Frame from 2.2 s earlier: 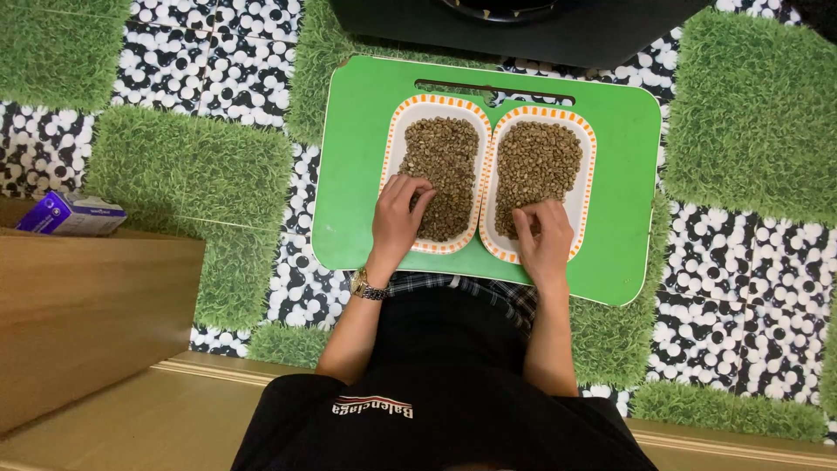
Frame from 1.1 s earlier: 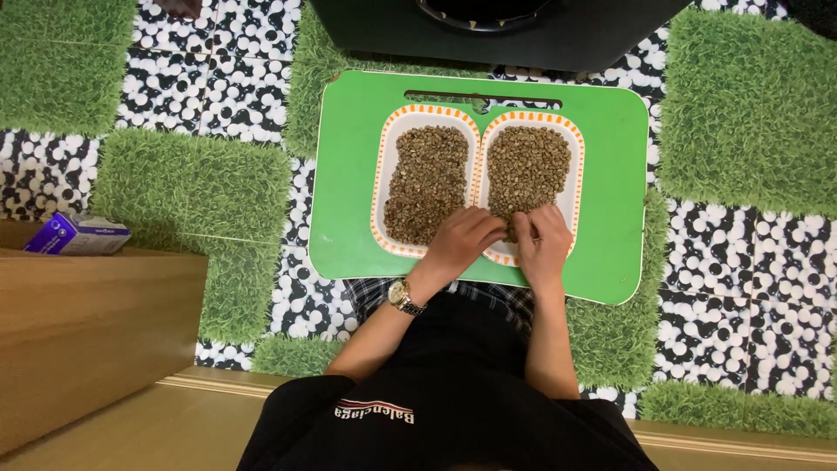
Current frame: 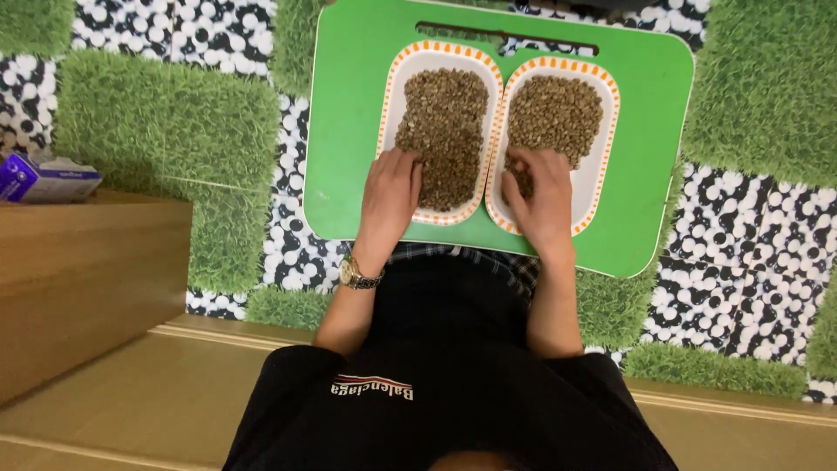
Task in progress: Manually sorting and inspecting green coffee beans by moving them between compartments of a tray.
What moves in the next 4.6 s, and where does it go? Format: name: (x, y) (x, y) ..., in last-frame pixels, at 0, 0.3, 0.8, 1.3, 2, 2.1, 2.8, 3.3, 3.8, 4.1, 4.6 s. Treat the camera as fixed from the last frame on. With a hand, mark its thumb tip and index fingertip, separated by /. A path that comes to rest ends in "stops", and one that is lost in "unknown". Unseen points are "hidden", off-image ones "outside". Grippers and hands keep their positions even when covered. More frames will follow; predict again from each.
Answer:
small bunch of green coffee beans: hidden hidden hidden hidden hidden hidden (429, 157) (451, 157) (540, 173) hidden hidden
left hand: (420, 159)/(422, 159) (422, 159)/(421, 146) (418, 160)/(419, 141) (418, 162)/(420, 142) (422, 162)/(412, 142) (421, 160)/(414, 143) (414, 158)/(417, 146) (428, 160)/(423, 144) (436, 166)/(428, 150) (432, 161)/(426, 146) (440, 137)/(435, 126)
right hand: (506, 174)/(511, 152) (472, 144)/(471, 121) (445, 101)/(441, 91) (428, 99)/(422, 98) (438, 136)/(418, 140) (440, 138)/(418, 137) (444, 146)/(423, 136) (480, 141)/(450, 132) (568, 166)/(549, 159) (525, 181)/(520, 174) (519, 180)/(517, 170)

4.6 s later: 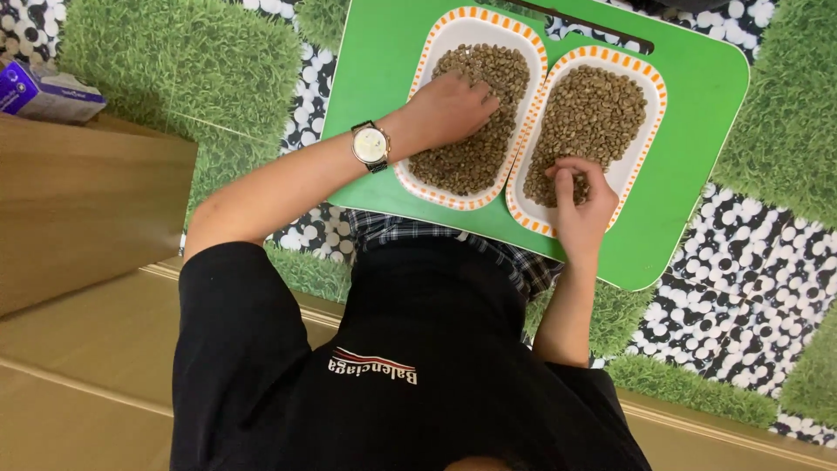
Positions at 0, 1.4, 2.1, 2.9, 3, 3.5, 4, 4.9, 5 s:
left hand: (480, 111)/(476, 99) (495, 145)/(491, 116) (471, 151)/(481, 129) (481, 148)/(474, 150) (486, 150)/(478, 152) (489, 168)/(492, 166) (539, 194)/(539, 201) stops
right hand: (560, 172)/(560, 161) (566, 172)/(562, 163) (570, 178)/(566, 169) (570, 180)/(564, 172) (570, 179)/(564, 172) (569, 178)/(565, 170) (541, 194)/(537, 192) (535, 199)/(539, 195) (535, 199)/(540, 195)

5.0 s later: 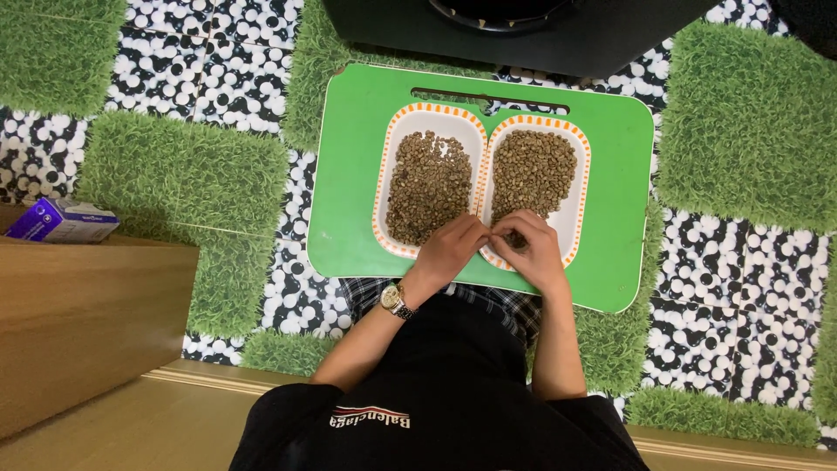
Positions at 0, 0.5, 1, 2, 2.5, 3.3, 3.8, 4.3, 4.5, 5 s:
small bunch of green coffee beans: hidden hidden hidden hidden hidden (421, 173) (418, 172) (431, 175) (456, 190) hidden
left hand: (490, 230)/(484, 238) (490, 229)/(493, 227) (492, 234)/(501, 229) (445, 207)/(428, 188) (436, 201)/(433, 200) (414, 160)/(428, 161) (405, 159)/(435, 146) (431, 181)/(449, 148) (458, 189)/(480, 160) (506, 222)/(532, 187)
right hand: (490, 237)/(494, 233) (498, 230)/(499, 231) (510, 219)/(511, 220) (508, 220)/(509, 221) (507, 221)/(507, 221) (506, 222)/(508, 222) (506, 222)/(507, 221) (504, 221)/(506, 221) (503, 220)/(513, 209) (541, 205)/(558, 188)

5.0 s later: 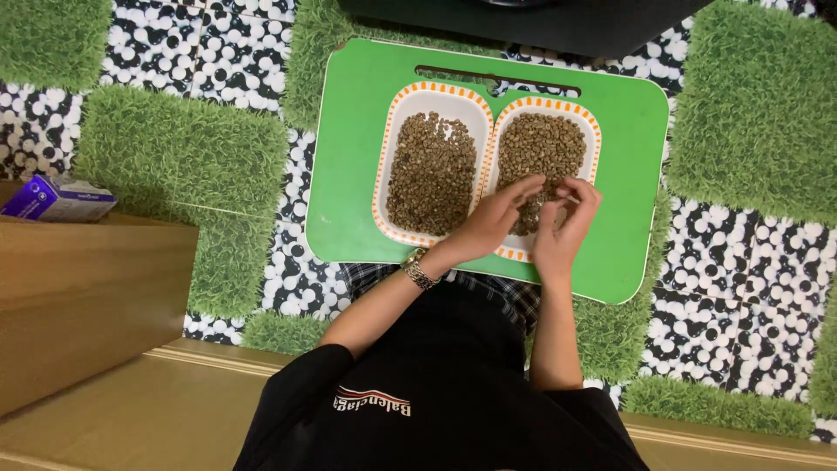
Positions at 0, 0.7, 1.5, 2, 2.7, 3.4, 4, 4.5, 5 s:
left hand: (511, 209)/(540, 174) (448, 159)/(473, 118) (448, 191)/(443, 181) (447, 191)/(443, 190) (456, 194)/(453, 196) (500, 215)/(503, 215) (502, 214)/(487, 220) (494, 203)/(490, 206) (452, 197)/(440, 181)
right hand: (549, 193)/(566, 176) (561, 201)/(569, 179) (556, 201)/(561, 179) (547, 199)/(550, 180) (509, 208)/(512, 206) (501, 220)/(502, 215) (501, 219)/(502, 215) (508, 212)/(509, 209) (508, 210)/(509, 209)

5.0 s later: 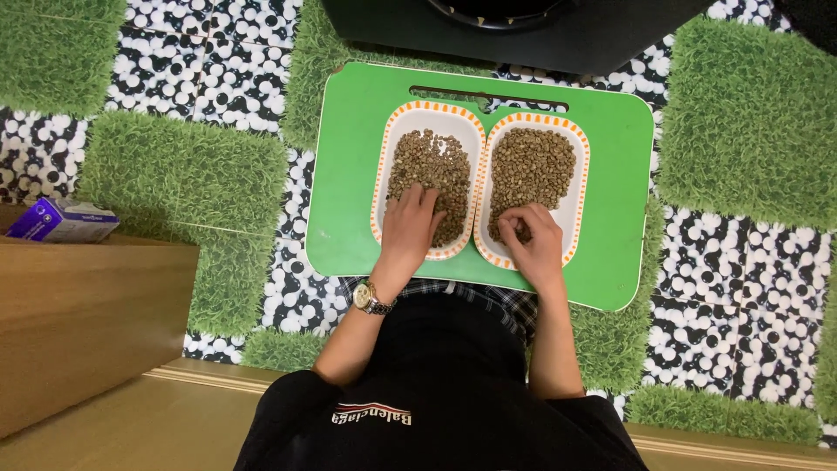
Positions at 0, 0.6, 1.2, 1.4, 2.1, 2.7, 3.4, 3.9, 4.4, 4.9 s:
left hand: (448, 209)/(435, 194) (444, 202)/(441, 203) (477, 220)/(482, 217) (483, 226)/(489, 225) (484, 227)/(488, 228) (484, 227)/(490, 231) (489, 229)/(490, 230) (492, 232)/(489, 230) (494, 233)/(492, 232) (482, 220)/(479, 216)
right hand: (502, 221)/(503, 220) (503, 221)/(504, 220) (488, 231)/(497, 224) (490, 231)/(496, 226) (489, 234)/(492, 226) (491, 234)/(492, 229) (492, 234)/(493, 230) (492, 233)/(497, 231) stops

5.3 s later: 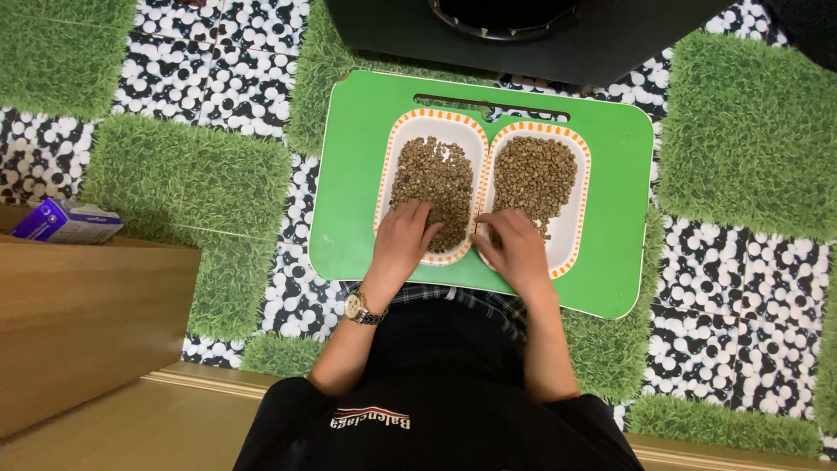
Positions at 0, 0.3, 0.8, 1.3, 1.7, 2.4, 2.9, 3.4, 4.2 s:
left hand: (444, 223)/(431, 207) (441, 217)/(433, 210) (437, 214)/(436, 213) (436, 213)/(437, 210) (435, 213)/(440, 211) (437, 218)/(438, 219) (440, 226)/(436, 225) (487, 238)/(492, 232) (507, 241)/(507, 223)
right hand: (473, 237)/(478, 221) (457, 226)/(460, 209) (448, 217)/(452, 211) (447, 215)/(450, 213) (478, 222)/(484, 219) (507, 226)/(520, 235) (509, 223)/(515, 234) (517, 221)/(521, 212) (532, 224)/(529, 207)

